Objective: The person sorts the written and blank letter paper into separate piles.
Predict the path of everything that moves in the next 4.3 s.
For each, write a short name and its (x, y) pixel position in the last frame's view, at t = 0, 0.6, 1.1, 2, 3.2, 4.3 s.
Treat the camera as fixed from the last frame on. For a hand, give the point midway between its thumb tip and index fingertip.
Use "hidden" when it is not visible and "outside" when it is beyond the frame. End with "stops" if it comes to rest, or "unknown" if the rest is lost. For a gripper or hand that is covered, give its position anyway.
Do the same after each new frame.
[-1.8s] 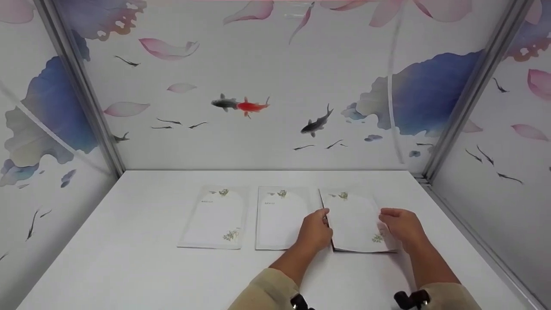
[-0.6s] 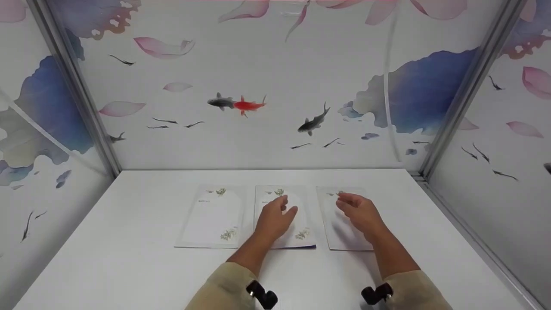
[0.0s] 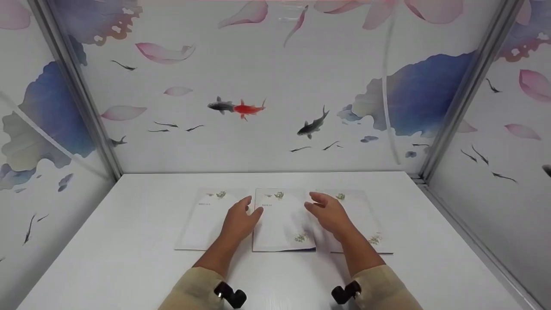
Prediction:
left hand: (261, 202) (267, 210) (275, 221) (276, 228) (272, 227) (257, 209)
right hand: (311, 199) (304, 214) (299, 228) (301, 230) (305, 230) (311, 213)

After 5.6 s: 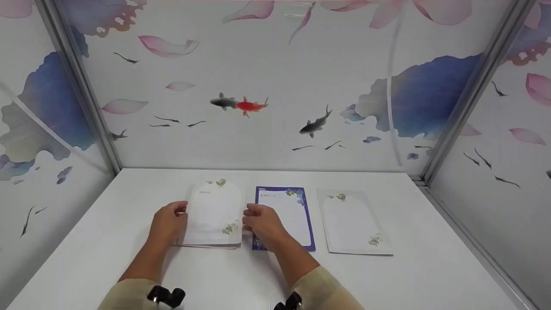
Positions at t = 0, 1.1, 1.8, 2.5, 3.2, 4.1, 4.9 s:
written white floral letter paper: (215, 211) (203, 215) stops
left hand: (193, 208) (198, 200) (244, 197) (268, 198) (281, 224) unknown
right hand: (249, 211) (250, 207) (298, 200) (316, 202) (300, 227) (299, 232) (303, 225)

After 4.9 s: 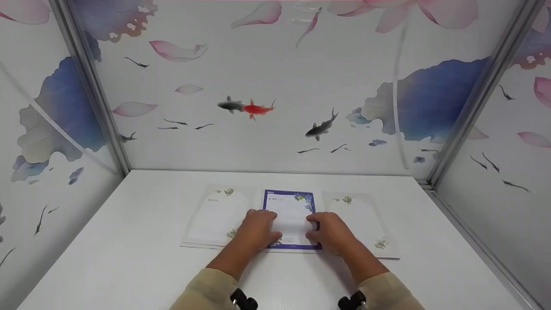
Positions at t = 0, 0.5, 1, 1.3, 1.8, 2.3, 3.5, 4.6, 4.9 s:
blue-bordered letter paper: (291, 220) (289, 221) (285, 216) (275, 213) (246, 214) (231, 216) (223, 220) stops
left hand: (284, 225) (275, 212) (264, 210) (252, 207) (225, 208) (210, 210) (201, 212) (235, 202) (255, 202)
right hand: (309, 228) (315, 217) (314, 212) (307, 210) (279, 211) (265, 214) (251, 216) (283, 206) (306, 205)

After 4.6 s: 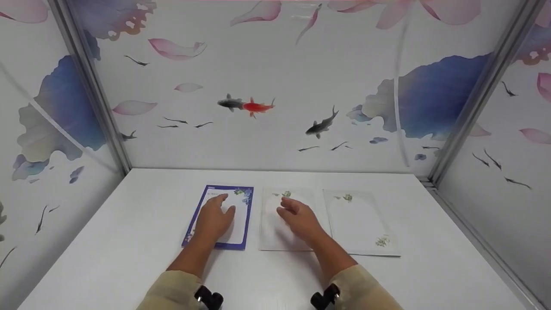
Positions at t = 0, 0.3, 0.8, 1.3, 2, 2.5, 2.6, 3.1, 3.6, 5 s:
left hand: (235, 200) (255, 200) (274, 202) (275, 208) (286, 222) unknown
right hand: (284, 204) (306, 203) (321, 206) (317, 209) (305, 220) (302, 234) (302, 234) (303, 232) (311, 225) (323, 212)

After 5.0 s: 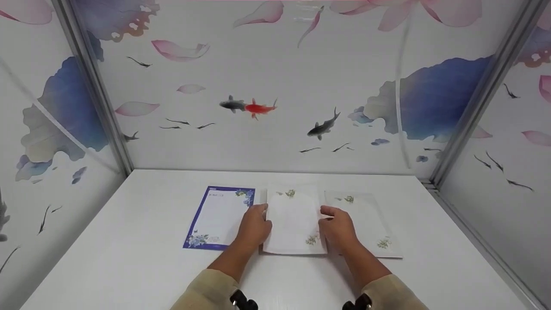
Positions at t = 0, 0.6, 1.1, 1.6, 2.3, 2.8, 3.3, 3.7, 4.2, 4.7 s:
blank white floral letter paper: (294, 220) (317, 216) (353, 222) (364, 227) (367, 227) (371, 225) stops
left hand: (273, 212) (293, 211) (325, 217) (338, 223) (336, 221) (311, 209) (275, 203) (272, 204) (278, 214) (285, 227)
right hand: (324, 213) (346, 209) (380, 215) (391, 218) (390, 213) (355, 206) (325, 202) (318, 203) (312, 216) (307, 231)

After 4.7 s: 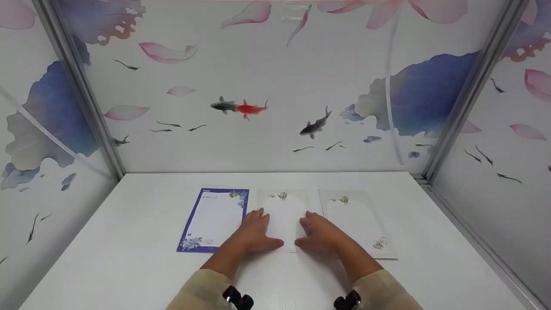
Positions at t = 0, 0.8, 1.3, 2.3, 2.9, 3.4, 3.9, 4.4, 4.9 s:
blank white floral letter paper: (288, 220) (287, 222) (287, 222) (287, 223) (291, 213) (314, 212) (348, 219) (356, 224) (357, 225)
left hand: (280, 227) (277, 226) (275, 221) (268, 214) (271, 210) (292, 211) (324, 214) (333, 220) (335, 225)
right hand: (302, 230) (307, 227) (309, 226) (315, 216) (323, 207) (344, 204) (377, 211) (382, 216) (383, 219)

